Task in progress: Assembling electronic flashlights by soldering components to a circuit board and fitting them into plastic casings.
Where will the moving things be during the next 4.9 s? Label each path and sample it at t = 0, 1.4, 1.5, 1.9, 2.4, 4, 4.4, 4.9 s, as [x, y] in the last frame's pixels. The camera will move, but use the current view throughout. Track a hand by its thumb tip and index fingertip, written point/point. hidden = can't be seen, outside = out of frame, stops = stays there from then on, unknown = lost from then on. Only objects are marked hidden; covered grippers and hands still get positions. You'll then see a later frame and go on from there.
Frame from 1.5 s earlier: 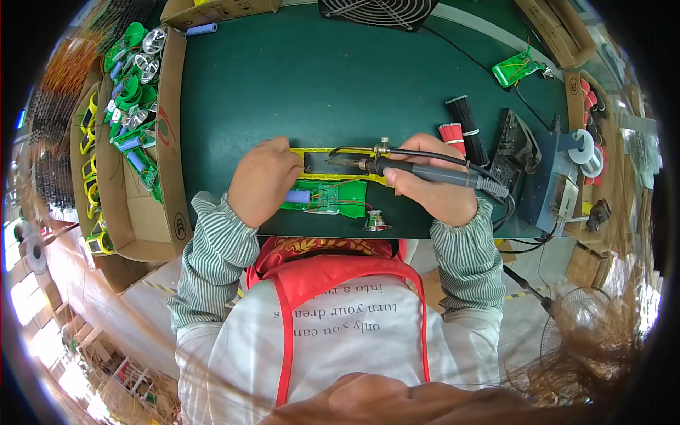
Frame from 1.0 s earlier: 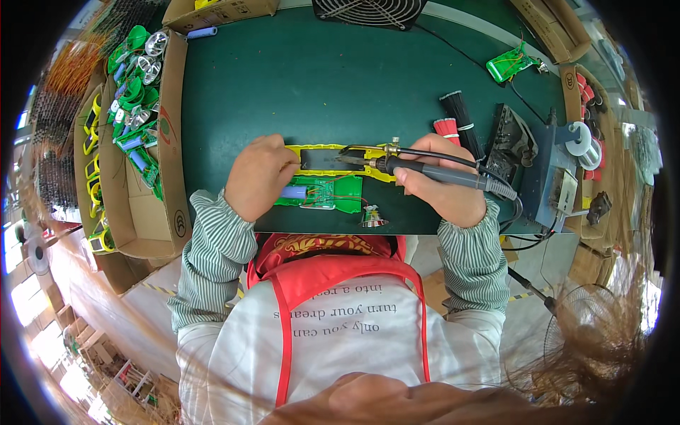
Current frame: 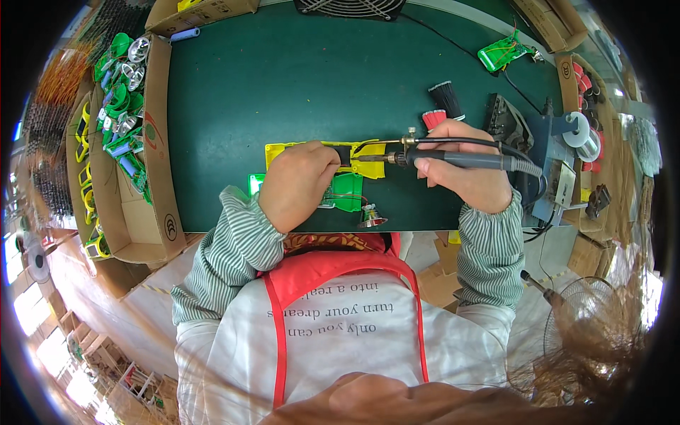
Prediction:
grey soldering iron: [438, 158] [424, 137] [422, 137] [419, 136] [433, 132] [447, 153] [456, 164] [447, 182]
yellow casing half with solar panel: [327, 157] [327, 156] [327, 156] [327, 156] [328, 158] [324, 158] [307, 158] [303, 178]
left hand: [334, 168]/[333, 161] [335, 166]/[332, 162] [334, 166]/[331, 162] [334, 166]/[331, 163] [333, 167]/[330, 164] [293, 155]/[287, 139] [273, 171]/[270, 142] [285, 205]/[286, 166]
right hand: [419, 163]/[425, 150] [404, 151]/[406, 137] [402, 151]/[405, 138] [399, 151]/[403, 137] [414, 142]/[416, 132] [423, 156]/[430, 135] [434, 158]/[441, 144] [424, 178]/[430, 161]

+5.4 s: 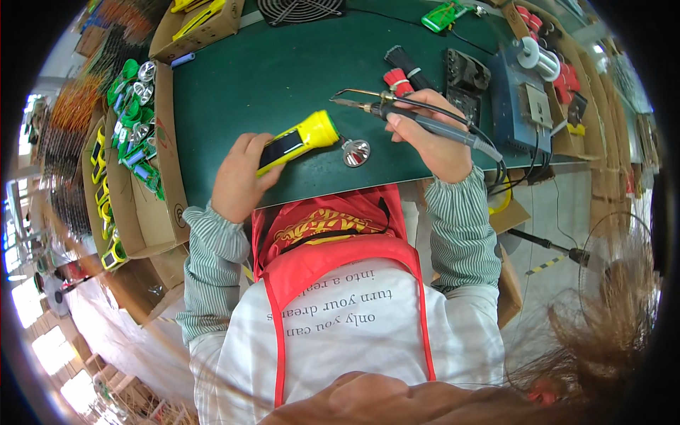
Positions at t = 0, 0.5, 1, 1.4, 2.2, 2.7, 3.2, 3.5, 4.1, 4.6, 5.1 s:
grey soldering iron: [416, 121] [419, 127] [354, 137] [341, 117] [343, 104] [340, 101] [314, 100] [319, 96] [390, 54] [416, 37] [402, 37]
yellow casing half with solar panel: [289, 143] [295, 149] [294, 149] [289, 150] [265, 172] [73, 232] [110, 234] [109, 238] [92, 235] hidden hidden
green casing half with circuit board and reflector: [296, 152] [295, 157] [296, 147] [298, 151] [278, 149] [95, 219] [125, 229] [123, 236] hidden hidden hidden
left hand: [278, 167]/[270, 136] [280, 169]/[273, 141] [283, 173]/[275, 142] [283, 180]/[275, 143] [259, 199]/[248, 157] [100, 236]/[89, 220] [114, 252]/[110, 233] [111, 248]/[108, 230] [163, 39]/[160, 5] [211, 4]/outside [201, 15]/outside
right hand: [391, 118]/[397, 106] [394, 126]/[399, 116] [334, 148]/[335, 110] [318, 133]/[324, 102] [324, 102]/[325, 81] [327, 108]/[323, 87] [302, 110]/[295, 92] [310, 104]/[303, 85] [372, 61]/[378, 40] [393, 50]/[400, 27] [387, 51]/[391, 21]

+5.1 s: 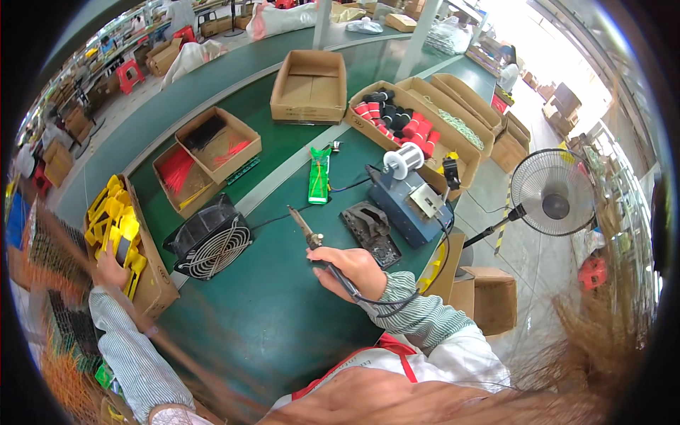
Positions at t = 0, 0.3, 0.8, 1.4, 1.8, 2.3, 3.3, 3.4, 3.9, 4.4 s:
grey soldering iron: [325, 258] [336, 269] [355, 285] [335, 334] [317, 342] [314, 344] [315, 344] [315, 345] [328, 330] [352, 346]
yellow casing half with solar panel: hidden hidden [208, 341] [290, 344] [291, 354] stops
yellow casing half with solar panel: [123, 244] [119, 260] [192, 329] [246, 342] stops
yellow casing half with solar panel: hidden hidden [191, 305] [246, 306] stops
yellow casing half with solar panel: hidden hidden [199, 332] [255, 354] [261, 353] stops
green casing half with circuit board and reflector: outside outside outside outside outside [180, 416] outside outside [315, 377] [317, 379]
left hand: [122, 271]/[107, 242] [121, 284]/[105, 255] [202, 364]/[180, 335] [287, 362]/[278, 338] [271, 402]/[262, 387] outside/[167, 420] outside outside [300, 397]/[294, 388] [321, 396]/[315, 384]
right hand: [321, 273]/[313, 254] [331, 281]/[324, 263] [344, 296]/[339, 282] [333, 342]/[322, 338] [322, 353]/[304, 348] [322, 348]/[304, 352] [324, 351]/[306, 357] [324, 352]/[307, 358] [331, 336]/[315, 339] [351, 352]/[339, 351]

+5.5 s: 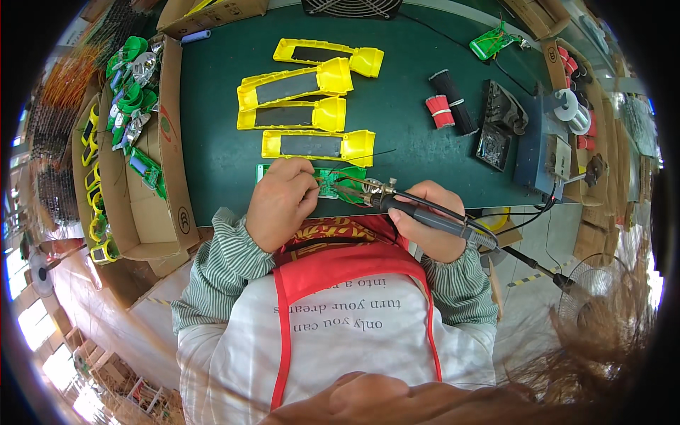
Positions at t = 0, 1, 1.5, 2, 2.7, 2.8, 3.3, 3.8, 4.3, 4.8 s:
left hand: [313, 193]/[310, 186] [313, 194]/[313, 187] [313, 195]/[313, 189] [301, 197]/[300, 179] [251, 181]/[245, 173] [280, 178]/[275, 169] [310, 194]/[309, 188] stops

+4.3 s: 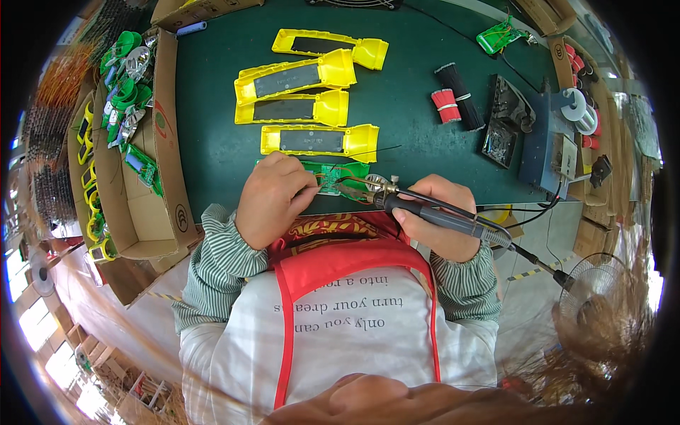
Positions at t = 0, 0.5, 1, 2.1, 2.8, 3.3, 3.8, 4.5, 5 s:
grey soldering iron: [422, 210] [413, 211] [432, 206] [476, 163] [427, 168] [412, 155] [389, 145] [381, 143] [382, 144]
right hand: [397, 215]/[407, 206] [390, 214]/[400, 204] [407, 206]/[416, 196] [463, 166]/[476, 151] [404, 170]/[413, 152] [386, 159]/[394, 143] [361, 156]/[367, 143] stops

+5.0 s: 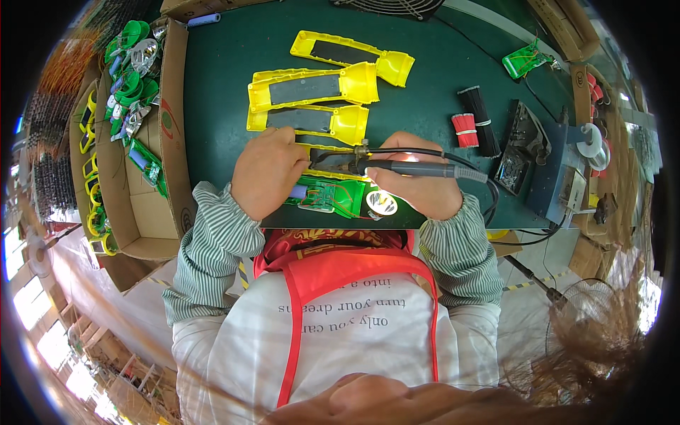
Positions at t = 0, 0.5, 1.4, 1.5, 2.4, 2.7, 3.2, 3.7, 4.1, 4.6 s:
grey soldering iron: [398, 167] [419, 171] [412, 172] [411, 172] [463, 188] [472, 182] [454, 172] [446, 170] [446, 168] [477, 176]
yellow casing half with solar panel: [334, 163] [338, 162] [338, 164] [338, 164] [351, 165] stops
left hand: [304, 164]/[300, 164] [305, 165]/[300, 163] [309, 167]/[304, 161] [308, 167]/[304, 161] [354, 190]/[354, 181] [356, 176]/[355, 173] stops
right hand: [372, 177]/[380, 164] [391, 176]/[399, 165] [396, 183]/[402, 167] [393, 184]/[400, 167] [445, 196]/[451, 181] [452, 188]/[455, 174] [435, 186]/[438, 171] [429, 182]/[432, 169] [428, 181]/[433, 165] [456, 179]/[461, 165]

